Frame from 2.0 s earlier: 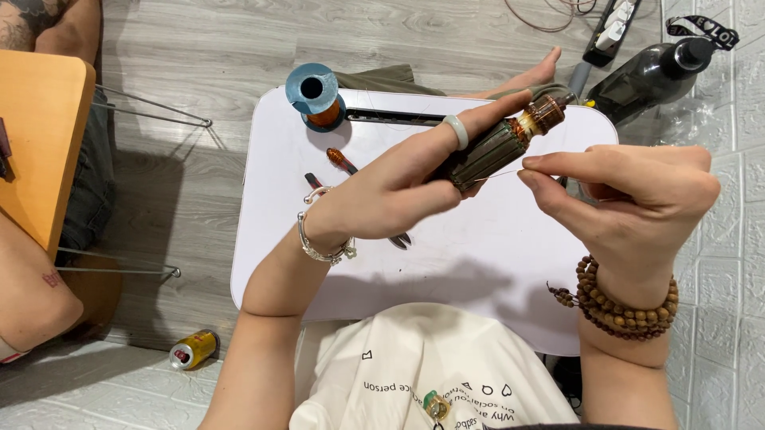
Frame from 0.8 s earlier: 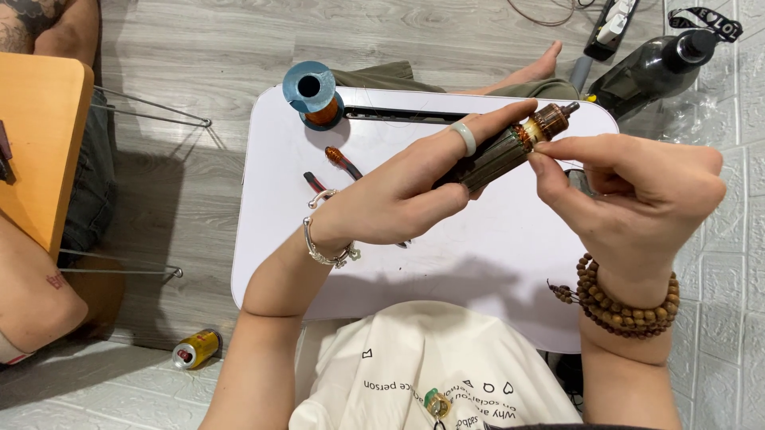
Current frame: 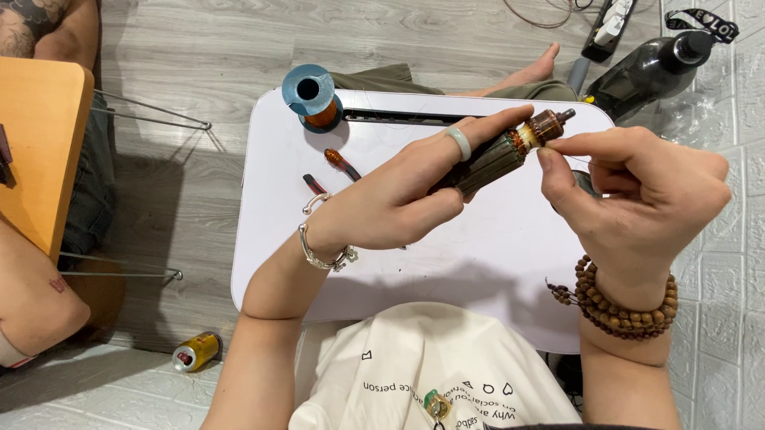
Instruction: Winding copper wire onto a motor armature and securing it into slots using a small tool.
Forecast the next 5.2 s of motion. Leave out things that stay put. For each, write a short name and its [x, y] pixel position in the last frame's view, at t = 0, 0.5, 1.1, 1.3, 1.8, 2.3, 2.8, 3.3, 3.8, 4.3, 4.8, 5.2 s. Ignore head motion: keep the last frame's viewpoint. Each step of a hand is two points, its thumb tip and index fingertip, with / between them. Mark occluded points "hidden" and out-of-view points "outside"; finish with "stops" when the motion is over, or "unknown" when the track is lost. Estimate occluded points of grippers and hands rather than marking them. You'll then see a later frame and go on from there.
motor armature: [490, 164] [493, 170] [498, 168] [498, 171] [487, 184] [488, 193] [484, 198] [481, 205] [470, 216] [470, 192] [492, 182] [492, 187]
thin copper wire strand: [541, 147] [547, 149] [550, 150] [551, 156] [554, 169] [545, 191] [537, 199] [542, 192] [543, 199] [530, 177] [526, 169] [520, 179]
left hand: [440, 202]/[522, 114] [435, 212]/[526, 118] [478, 203]/[531, 118] [481, 199]/[533, 122] [465, 215]/[533, 137] [499, 204]/[534, 153] [499, 206]/[528, 178] [512, 213]/[531, 192] [506, 230]/[522, 207] [499, 202]/[517, 184] [480, 170]/[528, 140] [481, 174]/[531, 146]
right hand: [541, 151]/[568, 149] [548, 151]/[577, 150] [550, 150]/[579, 146] [550, 157]/[581, 153] [550, 167]/[579, 166] [548, 187]/[574, 191] [537, 192]/[561, 200] [541, 186]/[569, 193] [537, 200]/[568, 199] [533, 183]/[549, 176] [533, 174]/[546, 173] [536, 183]/[538, 180]

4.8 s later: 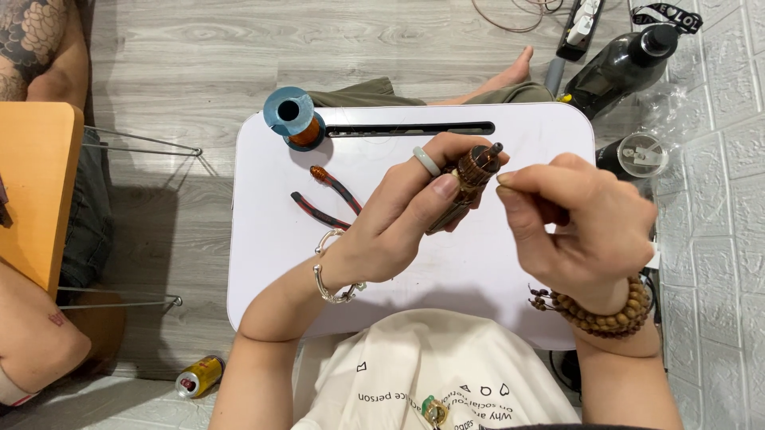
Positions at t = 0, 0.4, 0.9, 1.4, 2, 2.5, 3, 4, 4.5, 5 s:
motor armature: [461, 191] [462, 196] [456, 194] [442, 185] [452, 209] [453, 195] [450, 193] [448, 203] [445, 202] [437, 198]
thin copper wire strand: [495, 176] [490, 186] [480, 183] [473, 187] [524, 162] [535, 145] [528, 151] [516, 162] [513, 164] [505, 170]
left hand: [448, 180]/[493, 148] [449, 184]/[496, 154] [446, 184]/[494, 154] [459, 195]/[484, 155] [487, 216]/[491, 212] [479, 200]/[489, 188] [472, 195]/[481, 182] [459, 165]/[484, 199] [456, 171]/[478, 193] [463, 201]/[479, 199]
right hand: [502, 180]/[513, 179] [506, 188]/[505, 186] [494, 184]/[485, 187] [497, 183]/[480, 188] [548, 132]/[557, 141] [575, 113]/[577, 121] [548, 205]/[547, 193] [525, 146]/[590, 194] [527, 145]/[593, 199] [509, 154]/[577, 201]

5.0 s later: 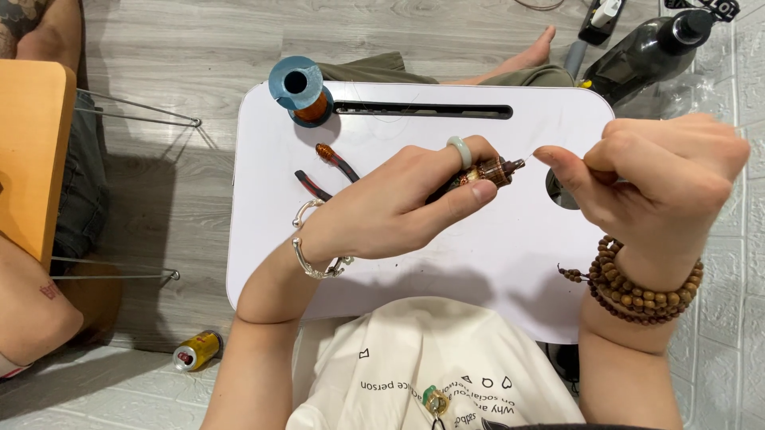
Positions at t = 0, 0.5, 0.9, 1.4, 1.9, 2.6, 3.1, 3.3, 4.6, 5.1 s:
motor armature: [457, 183] [443, 191] [445, 128] [462, 137] [466, 147] [474, 163] [472, 168] [472, 169] [439, 139] [405, 133]
thin copper wire strand: [528, 156] [510, 168] [509, 129] [495, 156] [486, 174] [493, 189] [491, 186] [490, 187] hidden hidden
left hand: [487, 188]/[501, 186] [485, 195]/[489, 191] [477, 130]/[490, 113] [484, 146]/[508, 113] [481, 161]/[513, 125] [481, 181]/[513, 153] [476, 188]/[507, 157] [478, 187]/[506, 161] [475, 152]/[476, 121] [397, 106]/[416, 80]
right hand: [534, 139]/[604, 193] [512, 158]/[564, 189] [519, 137]/[517, 161] [490, 165]/[494, 176] [482, 168]/[489, 185] [478, 186]/[491, 213] [483, 183]/[491, 213] [480, 189]/[490, 214] [478, 176]/[479, 170] [432, 196]/[428, 195]

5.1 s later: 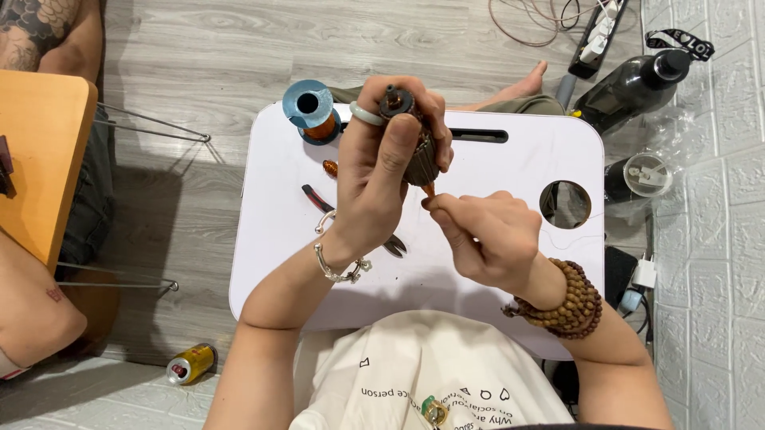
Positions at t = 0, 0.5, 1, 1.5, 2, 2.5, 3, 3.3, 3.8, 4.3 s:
motor armature: [417, 149] [416, 149] [424, 140] [436, 161] [435, 165] [419, 149] [433, 166] [442, 176] [451, 173] [470, 170]
thin copper wire strand: hidden hidden hidden hidden hidden [446, 177] [445, 197] [444, 209] [454, 204] [465, 199]
left hand: [411, 125]/[428, 103] [409, 132]/[424, 102] [441, 148]/[447, 106] [412, 144]/[429, 105] [433, 131]/[449, 102] [435, 116]/[436, 90] [454, 132]/[459, 116] [460, 130]/[472, 139] [467, 120]/[480, 145] [476, 137]/[512, 94]
right hand: [434, 209]/[431, 209] [440, 202]/[425, 221] [447, 193]/[431, 217] [447, 209]/[451, 224] [450, 196]/[444, 203] [452, 175]/[451, 182] [448, 187]/[450, 191] [444, 190]/[454, 191] [447, 184]/[457, 186] [469, 177]/[478, 180]

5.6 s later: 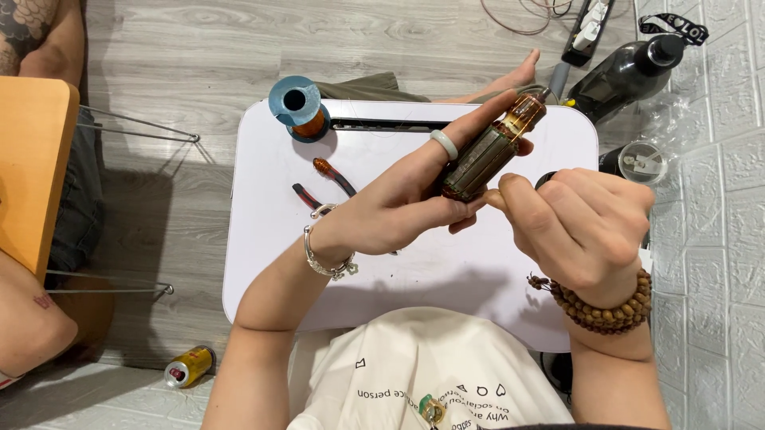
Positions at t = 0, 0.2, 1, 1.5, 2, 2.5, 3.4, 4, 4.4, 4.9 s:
motor armature: [482, 160] [480, 160] [481, 166] [484, 167] [485, 166] [489, 168] [489, 173] [452, 123] [425, 110] [387, 101]
thin copper wire strand: [480, 197] [480, 197] [482, 194] [485, 192] [491, 195] [497, 187] [494, 203] [462, 204] [446, 205] [435, 215]
left hand: [461, 212]/[510, 102] [459, 213]/[510, 101] [458, 217]/[511, 107] [459, 216]/[514, 109] [458, 216]/[517, 110] [459, 220]/[521, 112] [458, 224]/[521, 111] [449, 153]/[466, 47] [436, 147]/[426, 43] [411, 131]/[376, 15]
right hand: [491, 169]/[507, 182] [494, 174]/[509, 184] [499, 177]/[509, 189] [503, 173]/[513, 188] [509, 190]/[524, 203] [515, 173]/[528, 189] [506, 185]/[520, 199] [467, 234]/[472, 234] [466, 218]/[454, 218] [454, 256]/[452, 253]

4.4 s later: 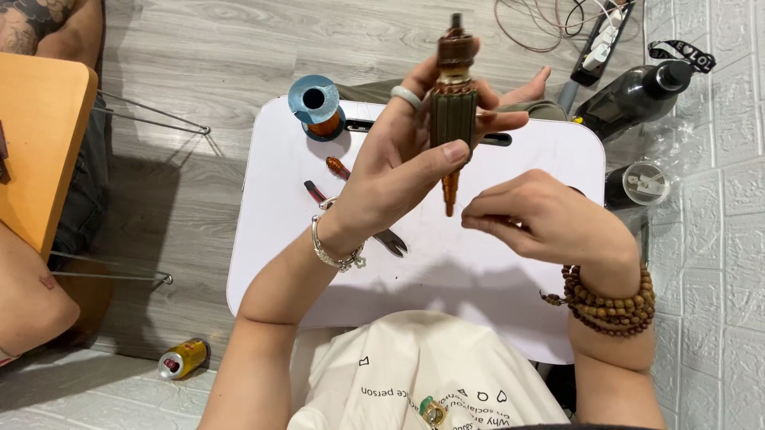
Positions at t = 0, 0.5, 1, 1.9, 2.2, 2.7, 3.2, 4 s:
motor armature: [453, 117] [418, 105] [419, 110] [402, 113] [415, 126] [432, 136] [440, 130] [391, 93]
thin copper wire strand: [460, 211] [451, 220] [443, 218] [455, 203] [425, 218] [450, 204] [477, 188] [425, 197]
left hand: [462, 153]/[460, 53] [439, 136]/[416, 23] [445, 140]/[413, 27] [437, 137]/[375, 39] [445, 150]/[392, 56] [459, 159]/[425, 59] [464, 152]/[443, 53] [420, 117]/[377, 22]
right hand: [480, 226]/[467, 225] [468, 261]/[466, 259] [464, 252]/[453, 243] [464, 219]/[471, 205] [436, 231]/[438, 223] [471, 168]/[476, 157] [499, 174]/[504, 186] [433, 233]/[421, 228]

